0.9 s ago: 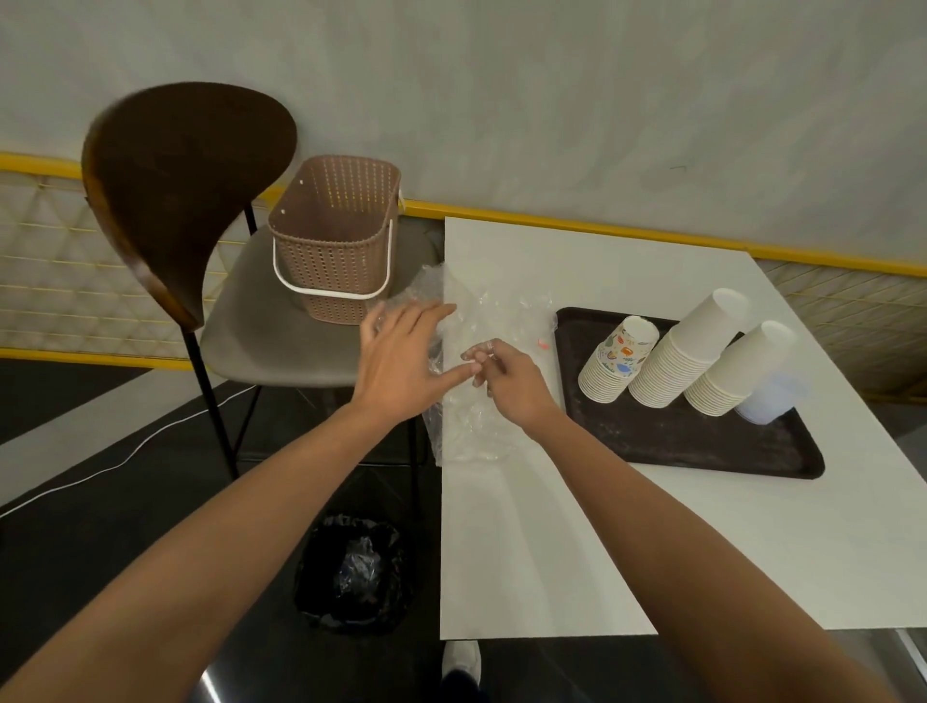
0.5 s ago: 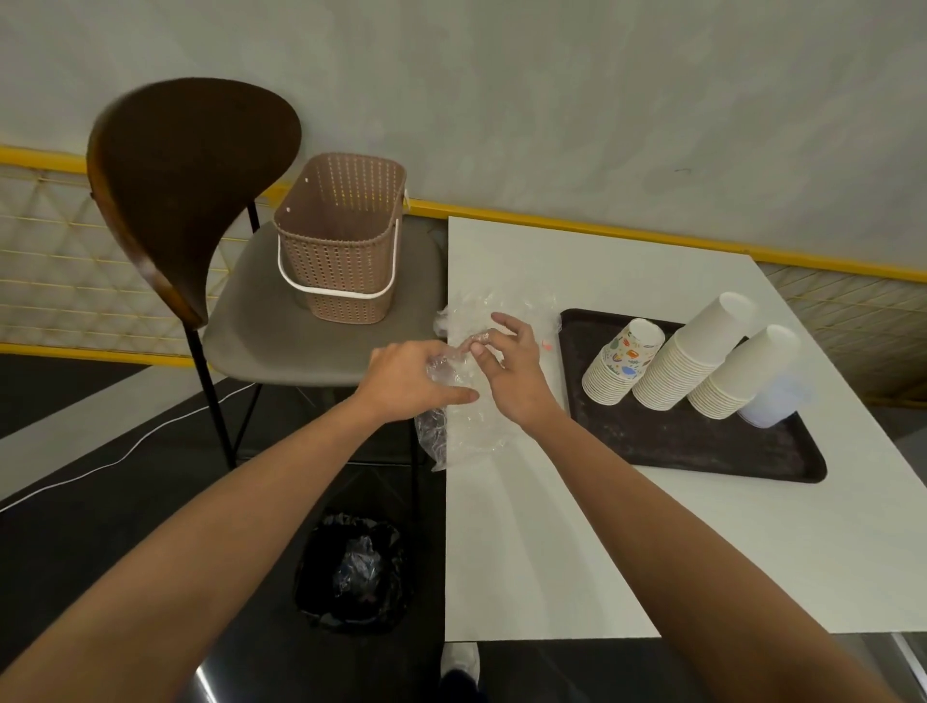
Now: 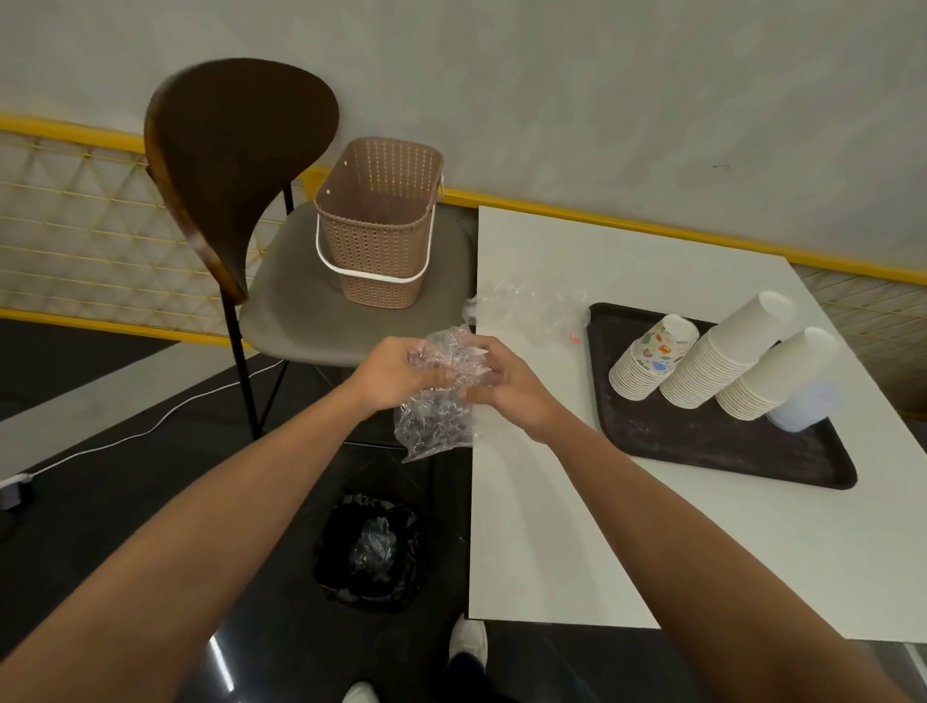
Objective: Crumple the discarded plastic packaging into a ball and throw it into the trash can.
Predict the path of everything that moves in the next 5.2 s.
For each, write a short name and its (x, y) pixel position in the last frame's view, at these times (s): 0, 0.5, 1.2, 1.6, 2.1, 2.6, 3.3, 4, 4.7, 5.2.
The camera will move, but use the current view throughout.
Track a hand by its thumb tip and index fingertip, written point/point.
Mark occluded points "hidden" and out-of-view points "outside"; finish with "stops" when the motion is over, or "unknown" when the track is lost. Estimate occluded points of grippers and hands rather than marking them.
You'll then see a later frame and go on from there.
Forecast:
clear crinkled plastic wrapper: (442, 388) (418, 416) (365, 518) (372, 547) (377, 544) (368, 545) (358, 536) stops
left hand: (455, 379)/(454, 373) (396, 429)/(365, 385) (328, 513)/(335, 508) (349, 552)/(353, 545) (360, 564)/(361, 561) (345, 561)/(341, 537) (358, 470)/(361, 444) (477, 356)/(473, 333) (552, 300)/(522, 254) (546, 296)/(548, 308)
right hand: (455, 395)/(454, 343) (436, 412)/(438, 380) (376, 527)/(381, 487) (382, 557)/(379, 532) (377, 576)/(380, 561) (373, 567)/(377, 542) (388, 485)/(392, 453) (508, 366)/(515, 342) (556, 324)/(565, 308) (553, 320)/(568, 307)

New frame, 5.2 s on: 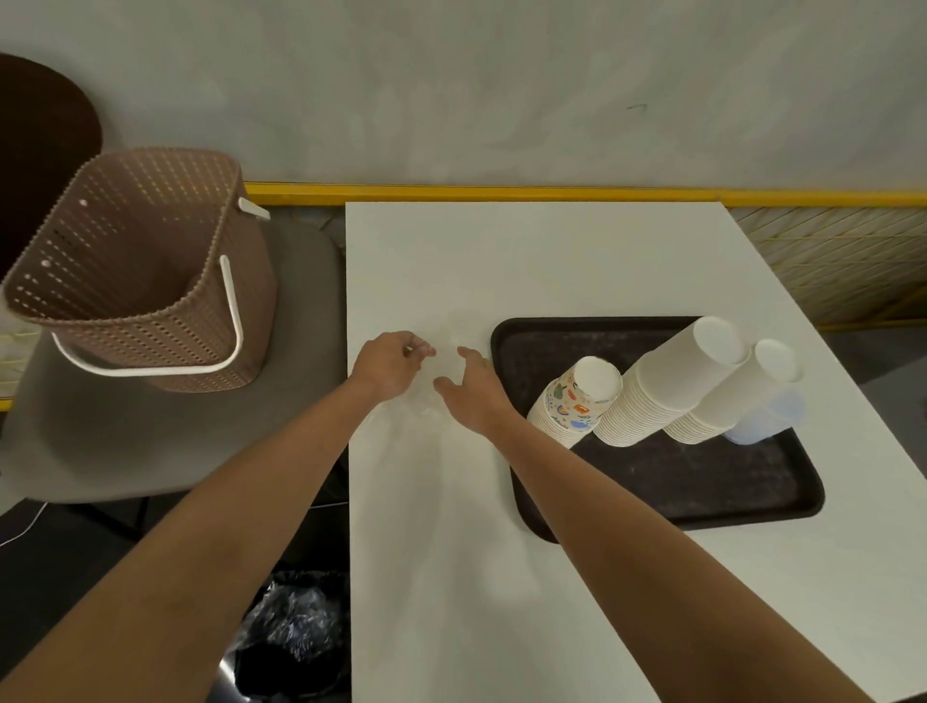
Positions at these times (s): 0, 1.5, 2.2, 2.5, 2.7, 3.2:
clear plastic bag with red mark: (442, 355) (291, 535) (241, 644) (269, 642) (288, 628) (321, 613)
left hand: (425, 342)/(432, 355) (200, 604)/(225, 568) (176, 671)/(175, 681) (221, 657)/(219, 655) (247, 648)/(239, 628) (286, 638)/(297, 612)
right hand: (436, 377)/(460, 346) (225, 592)/(223, 598) (186, 701)/(208, 626) (241, 685)/(247, 638) (270, 665)/(272, 629) (307, 650)/(302, 640)

